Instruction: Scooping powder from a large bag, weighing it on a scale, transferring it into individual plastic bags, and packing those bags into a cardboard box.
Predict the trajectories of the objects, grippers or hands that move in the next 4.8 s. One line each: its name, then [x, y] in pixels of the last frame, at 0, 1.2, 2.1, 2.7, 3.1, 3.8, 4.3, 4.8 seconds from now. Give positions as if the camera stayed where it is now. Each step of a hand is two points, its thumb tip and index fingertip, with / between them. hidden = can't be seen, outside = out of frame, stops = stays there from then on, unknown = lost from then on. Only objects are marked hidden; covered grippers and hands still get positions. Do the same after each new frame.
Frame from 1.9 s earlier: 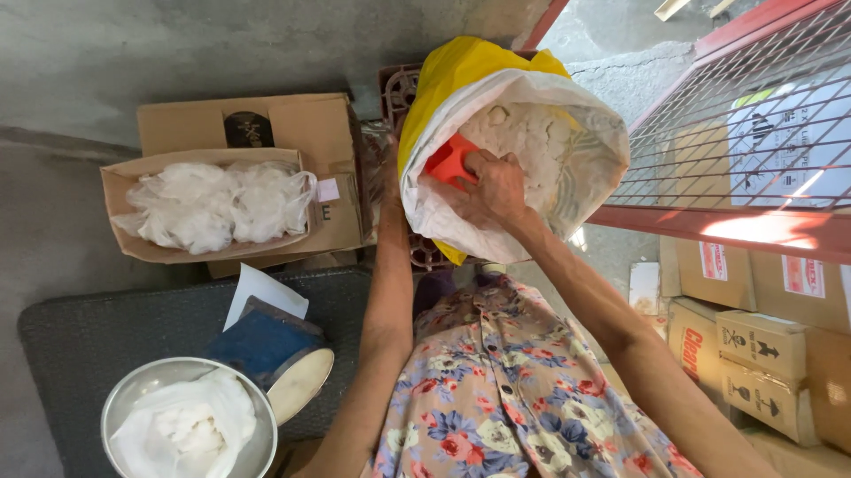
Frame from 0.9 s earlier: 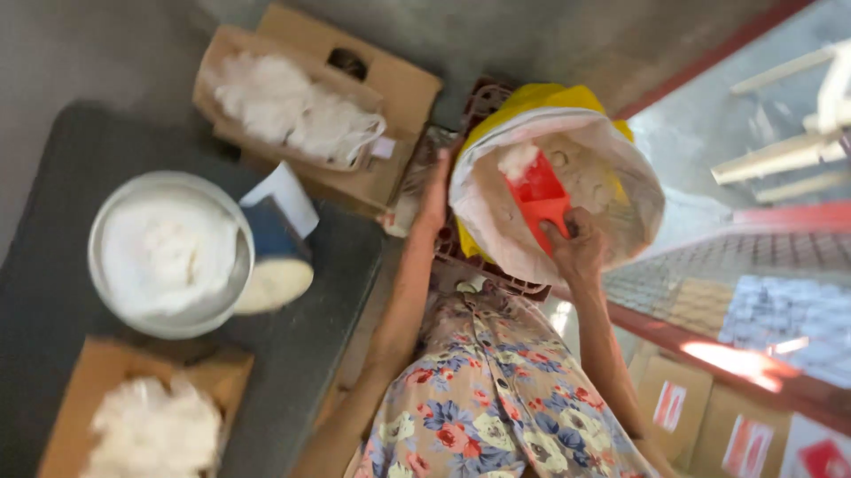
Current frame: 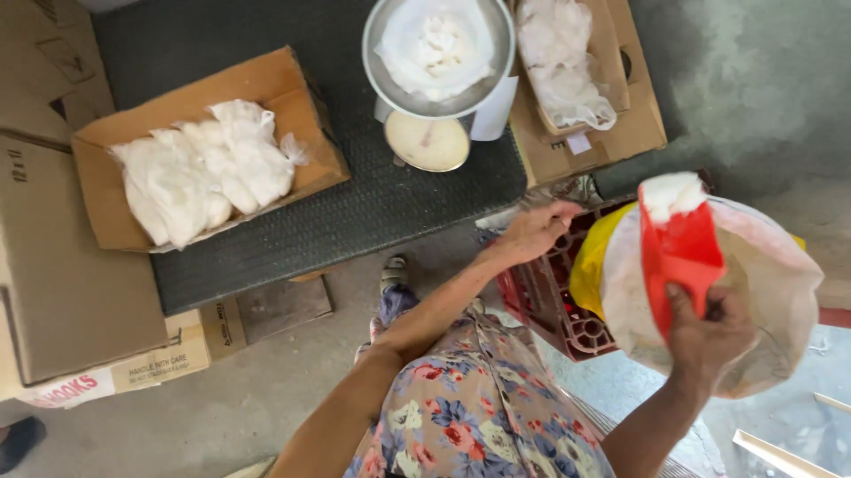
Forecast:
red plastic scoop: [679, 250] [400, 43] [385, 40] [389, 48] [396, 56] [388, 47] [396, 65] [404, 66]
small plastic bag of powder: [436, 46] [403, 54] [386, 54] [371, 48] [379, 54] [369, 53] [374, 47] [377, 41]
left hand: [567, 220]/[575, 209] [397, 22]/[405, 21] [395, 35]/[405, 25] [404, 65]/[389, 42] [418, 67]/[420, 66] [409, 77]/[419, 66] [423, 71]/[436, 62] [430, 69]/[442, 60]
right hand: [672, 288]/[693, 303] [447, 71]/[453, 49] [442, 66]/[447, 53] [448, 73]/[458, 57] [443, 79]/[454, 63] [447, 72]/[450, 57] [441, 91]/[450, 74] [446, 88]/[454, 71]

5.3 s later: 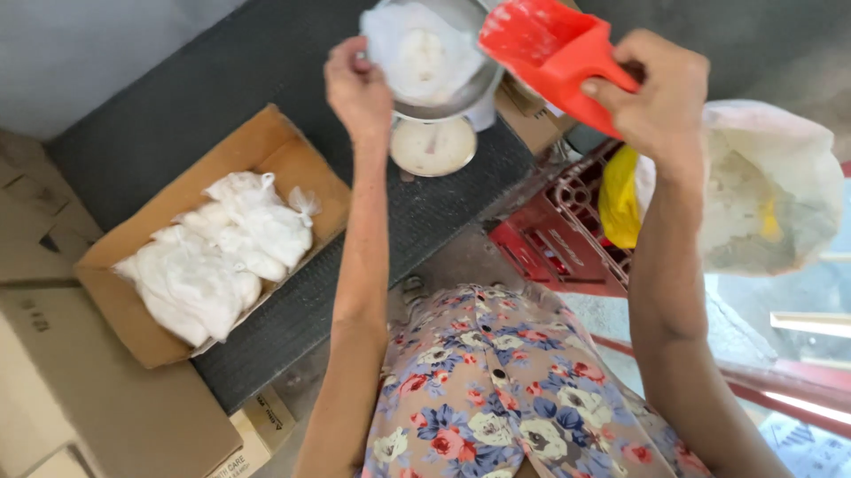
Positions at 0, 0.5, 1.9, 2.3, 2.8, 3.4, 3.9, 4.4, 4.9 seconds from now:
red plastic scoop: [558, 56] [718, 186] [704, 229] stops
small plastic bag of powder: [423, 53] [503, 100] [503, 100] [434, 111] [423, 60] [453, 63] [442, 89] [469, 84] [464, 98]
left hand: [380, 68]/[361, 42] [553, 114]/[540, 85] [487, 156]/[475, 125] [403, 87]/[361, 73] [381, 29]/[384, 16] [456, 21]/outside [450, 129]/[409, 52] [456, 95]/[461, 86] [453, 101]/[448, 93]
right hand: [594, 91]/[616, 74] [738, 191]/[757, 190] [541, 127]/[550, 87] [451, 90]/[468, 52] outside [436, 123]/[439, 62] [434, 60]/[422, 35] outside outside

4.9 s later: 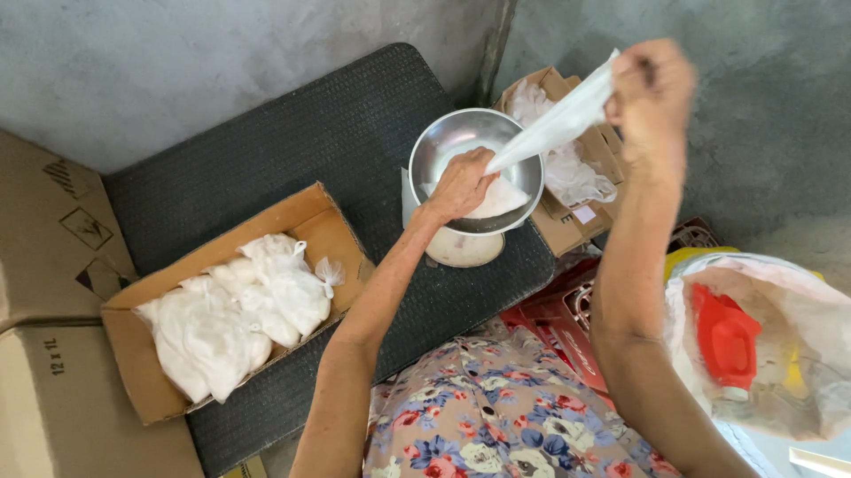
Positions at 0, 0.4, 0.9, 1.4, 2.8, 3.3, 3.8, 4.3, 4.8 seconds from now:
small plastic bag of powder: [501, 183] [504, 183] [507, 186] [508, 183] [489, 185] [468, 178] [528, 149] [472, 220] [486, 179]
left hand: [496, 174]/[493, 167] [492, 174]/[490, 168] [480, 180]/[489, 164] [478, 177]/[489, 160] [481, 173]/[490, 155] [486, 172]/[479, 159] [500, 141]/[501, 136] [477, 189]/[478, 186] [461, 165]/[467, 169]
right hand: [623, 60]/[624, 60] [618, 108]/[625, 102] [666, 184]/[664, 178] [596, 134]/[617, 105] [516, 183]/[499, 149] [538, 138]/[532, 150] [488, 209]/[478, 233] [497, 183]/[501, 183] [521, 154]/[518, 141]

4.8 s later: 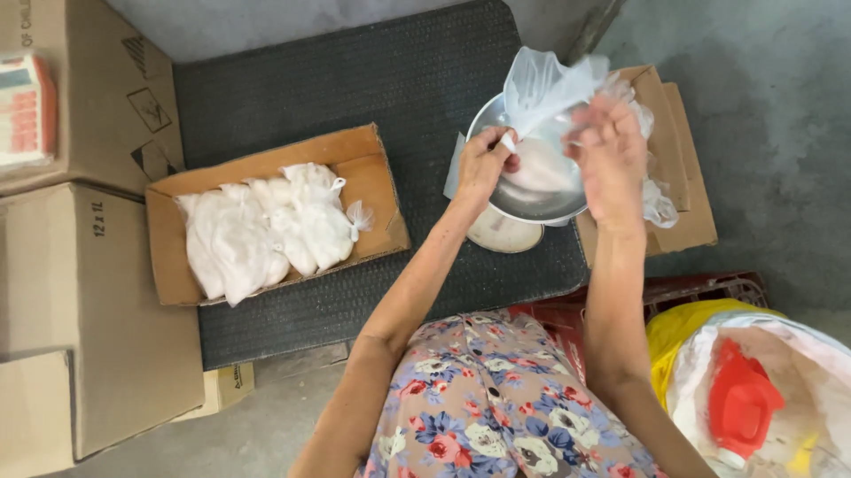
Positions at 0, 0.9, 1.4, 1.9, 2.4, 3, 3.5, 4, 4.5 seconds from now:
small plastic bag of powder: [539, 153] [530, 149] [525, 155] [525, 128] [551, 136] [472, 197] [337, 250] [325, 184] [320, 167]
left hand: [515, 135]/[520, 141] [521, 148]/[520, 139] [517, 152]/[524, 150] [519, 140]/[523, 135] [537, 159]/[526, 125] [400, 172]/[452, 174] [290, 243]/[294, 233] [277, 174]/[258, 155] [279, 168]/[271, 142]
right hand: [584, 130]/[584, 115] [531, 146]/[537, 142] [531, 148]/[533, 143] [527, 142]/[532, 139] [538, 122]/[539, 111] [419, 185]/[417, 163] [323, 247]/[326, 239] [304, 181]/[307, 178] [278, 186]/[282, 157]

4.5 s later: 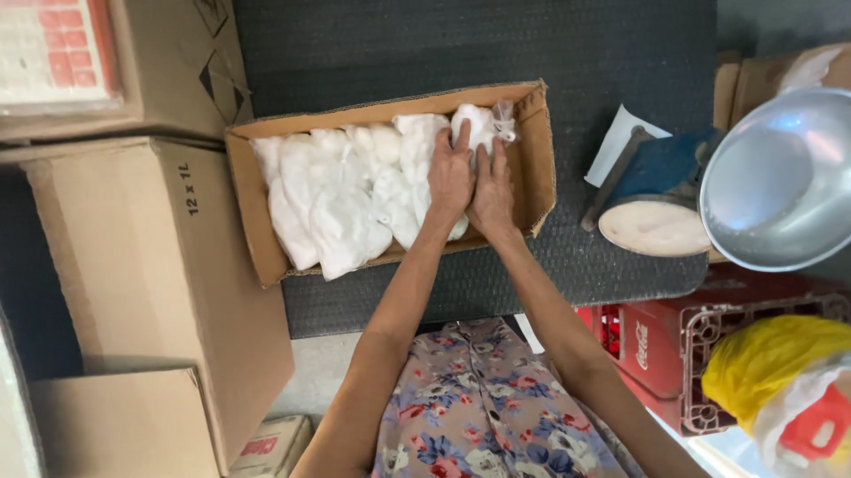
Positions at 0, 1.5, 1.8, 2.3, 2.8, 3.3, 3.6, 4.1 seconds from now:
small plastic bag of powder: [476, 133] [471, 140] [471, 138] [505, 98] stops
left hand: [467, 155]/[466, 121] [461, 157]/[453, 127] [467, 155]/[459, 126] [492, 150]/[485, 120] [651, 167]/[662, 145] [819, 198]/outside outside outside
right hand: [467, 181]/[481, 145] [474, 217]/[485, 177] [521, 248]/[512, 227] [804, 276]/[780, 259] outside outside outside outside

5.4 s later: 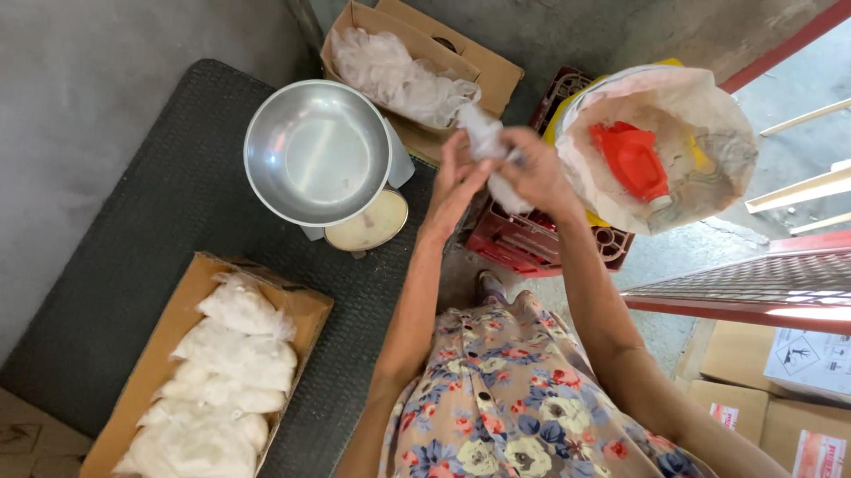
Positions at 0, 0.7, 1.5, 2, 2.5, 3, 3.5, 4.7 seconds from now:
red plastic scoop: [632, 161] [632, 161] [632, 161] [632, 161] [632, 161] [632, 161] [632, 161] [682, 165]
empty white plastic bag: [492, 157] [629, 97] [695, 125] [658, 117] [658, 121] [655, 128] [649, 110] [616, 86]
large yellow and white powder sack: [652, 149] [652, 149] [652, 149] [652, 149] [652, 149] [652, 149] [652, 149] [679, 144]
left hand: [482, 162]/[470, 139] [587, 75]/[600, 59] [649, 129]/[641, 137] [601, 69]/[620, 72] [604, 77]/[620, 77] [637, 94]/[631, 88] [612, 59]/[615, 62] [632, 111]/[628, 85]
right hand: [499, 157]/[501, 138] [704, 115]/[707, 93] [762, 107]/[745, 90] [732, 130]/[728, 109] [744, 128]/[733, 114] [705, 140]/[693, 136] [723, 126]/[717, 120] [707, 169]/[702, 172]

